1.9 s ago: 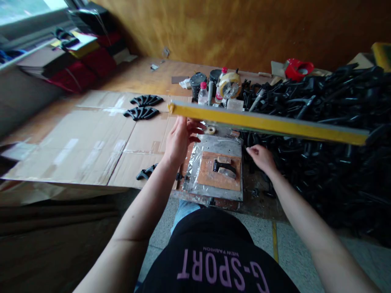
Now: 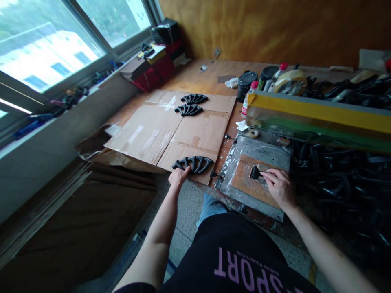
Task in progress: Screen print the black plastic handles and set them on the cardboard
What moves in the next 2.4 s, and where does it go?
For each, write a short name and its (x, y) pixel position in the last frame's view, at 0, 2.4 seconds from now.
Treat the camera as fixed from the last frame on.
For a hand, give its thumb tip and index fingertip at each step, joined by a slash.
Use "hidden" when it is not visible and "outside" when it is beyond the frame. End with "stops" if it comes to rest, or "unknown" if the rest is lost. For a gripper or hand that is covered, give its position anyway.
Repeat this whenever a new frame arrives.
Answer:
yellow-edged screen printing frame: (321, 120) (271, 178)
bunch of black plastic handles: (195, 164) (193, 122)
black plastic handle: (179, 166) (183, 120)
left hand: (189, 167)/(181, 174) (237, 157)/(237, 153)
right hand: (265, 176)/(261, 173) (320, 174)/(316, 168)

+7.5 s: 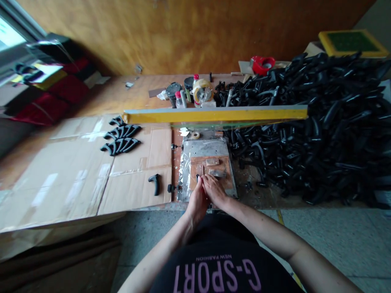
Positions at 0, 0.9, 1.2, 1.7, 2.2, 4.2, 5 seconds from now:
yellow-edged screen printing frame: (215, 118) (215, 118) (215, 118) (215, 118) (215, 118) (236, 112) (199, 117)
black plastic handle: (200, 178) (198, 180) (193, 177) (139, 182) (147, 190) stops
black plastic handle: hidden (245, 159) (227, 159) (207, 169) (210, 169) (211, 168) hidden
left hand: (202, 179)/(215, 179) (214, 180)/(212, 177) (211, 183)/(209, 181) (152, 187)/(151, 183) (147, 159)/(150, 155) (144, 123)/(168, 122) unknown
right hand: (203, 181)/(201, 183) (248, 162)/(243, 157) (233, 162)/(228, 156) (213, 170)/(206, 168) (220, 161)/(215, 160) (218, 166)/(223, 165) (268, 176)/(262, 175)

